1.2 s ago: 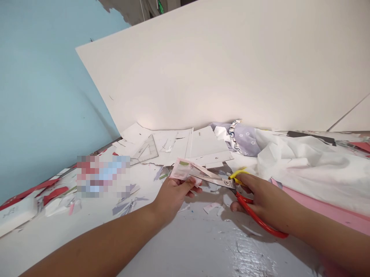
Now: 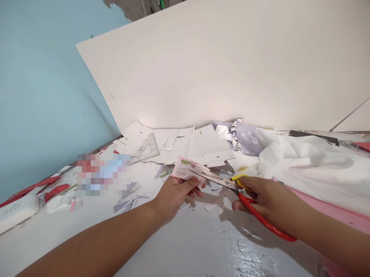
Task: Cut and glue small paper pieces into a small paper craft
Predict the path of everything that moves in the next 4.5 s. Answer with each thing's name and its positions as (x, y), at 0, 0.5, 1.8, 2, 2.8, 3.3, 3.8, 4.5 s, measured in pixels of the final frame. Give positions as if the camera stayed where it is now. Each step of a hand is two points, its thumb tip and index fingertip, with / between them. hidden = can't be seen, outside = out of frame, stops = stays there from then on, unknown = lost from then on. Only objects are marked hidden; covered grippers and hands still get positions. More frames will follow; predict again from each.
scissors with red and yellow handles: (235, 186) (235, 187) (238, 183) (238, 185) (243, 194) (250, 194) stops
small pink and lilac paper card: (190, 171) (190, 172) (190, 169) (189, 170) (182, 164) (202, 177) (213, 199) (213, 187)
left hand: (198, 176)/(202, 183) (199, 176)/(201, 186) (195, 173)/(198, 178) (195, 174)/(198, 179) (184, 168)/(185, 169) (206, 185)/(207, 181) (217, 199)/(219, 209) (209, 194)/(215, 201)
right hand: (235, 199)/(252, 200) (234, 200)/(255, 202) (237, 197)/(255, 194) (238, 202)/(251, 196) (260, 199)/(246, 191) (232, 194)/(227, 186) (218, 202)/(224, 213) (219, 198)/(222, 210)

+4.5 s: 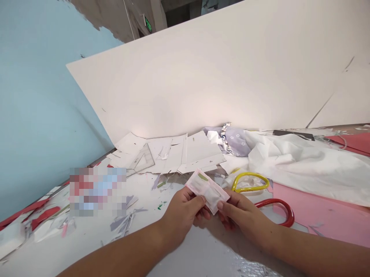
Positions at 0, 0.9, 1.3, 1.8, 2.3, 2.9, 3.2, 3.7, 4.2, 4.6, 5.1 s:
small pink and lilac paper card: (208, 192) (208, 192) (213, 194) (218, 200) (219, 199) (211, 198) (212, 201) (214, 203) (215, 208) (214, 211) (209, 211)
left hand: (205, 199)/(211, 205) (201, 188)/(205, 191) (209, 194)/(216, 190) (214, 210)/(215, 184) (217, 218)/(218, 186) (210, 196)/(214, 197) (211, 202)/(211, 204) (212, 204)/(208, 207) (213, 205)/(211, 214) (213, 209)/(209, 214) (205, 198)/(201, 208)
right hand: (214, 201)/(217, 213) (213, 200)/(216, 214) (212, 195)/(222, 215) (214, 199)/(223, 217) unknown

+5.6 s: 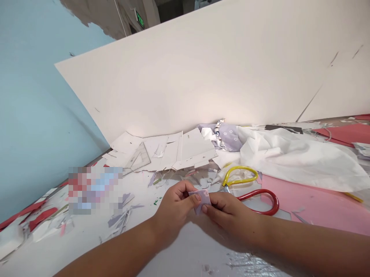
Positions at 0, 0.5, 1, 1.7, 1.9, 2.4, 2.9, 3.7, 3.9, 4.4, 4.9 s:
small pink and lilac paper card: (200, 201) (200, 207) (202, 209) (203, 204) (203, 199) (208, 197) (206, 200) (214, 203) (225, 194) (308, 142) (312, 144)
left hand: (203, 194)/(194, 200) (204, 195)/(197, 202) (206, 199)/(200, 205) (202, 193)/(198, 198) (200, 190)/(192, 197) (204, 195)/(197, 203) (199, 199)/(197, 205) (203, 201)/(204, 207) (200, 199)/(203, 201) (199, 206)/(202, 212) (197, 206)/(202, 199)
right hand: (202, 207)/(209, 218) (202, 212)/(214, 221) (204, 209)/(220, 220) (203, 203)/(218, 214) (204, 206)/(215, 216) (205, 200)/(213, 211) (211, 183)/(210, 187) (216, 197)/(208, 200) (220, 179)/(215, 180) (305, 136)/(298, 139) (270, 141)/(275, 144)

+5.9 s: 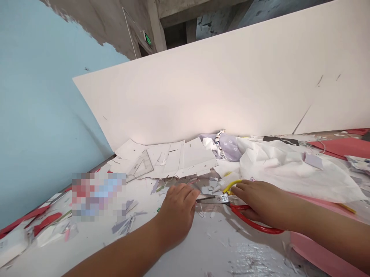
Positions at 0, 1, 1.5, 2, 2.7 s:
scissors with red and yellow handles: (228, 199) (300, 194) (331, 178) (329, 178) (302, 182)
large pink paper sheet: (315, 231) (315, 231) (328, 250) (293, 232) (199, 143)
left hand: (190, 203)/(200, 197) (215, 194)/(223, 193) (294, 217)/(272, 202) (259, 194)/(254, 192) (174, 141)/(174, 140)
right hand: (246, 207)/(242, 206) (298, 204)/(318, 215) (312, 189)/(339, 195) (312, 184)/(332, 193) (286, 194)/(294, 192)

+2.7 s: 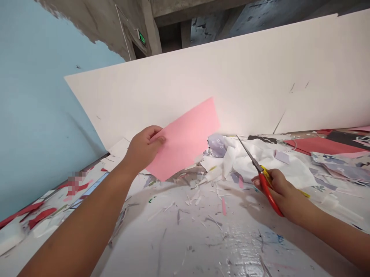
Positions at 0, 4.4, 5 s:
scissors with red and yellow handles: (260, 170) hidden (231, 169)
large pink paper sheet: (184, 140) (199, 187) (195, 185)
left hand: (162, 138)/(163, 138) (184, 178)/(184, 171) (182, 176)/(181, 169)

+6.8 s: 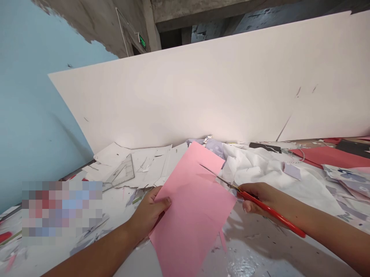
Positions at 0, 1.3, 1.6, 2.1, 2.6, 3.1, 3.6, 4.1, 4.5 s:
right hand: (237, 205)/(258, 205) (244, 212)/(249, 209) (246, 217)/(253, 213) (242, 209)/(250, 211) (237, 210)/(254, 208) (235, 205)/(257, 207) (234, 207)/(258, 208) (241, 213)/(248, 217) (244, 213)/(250, 215)

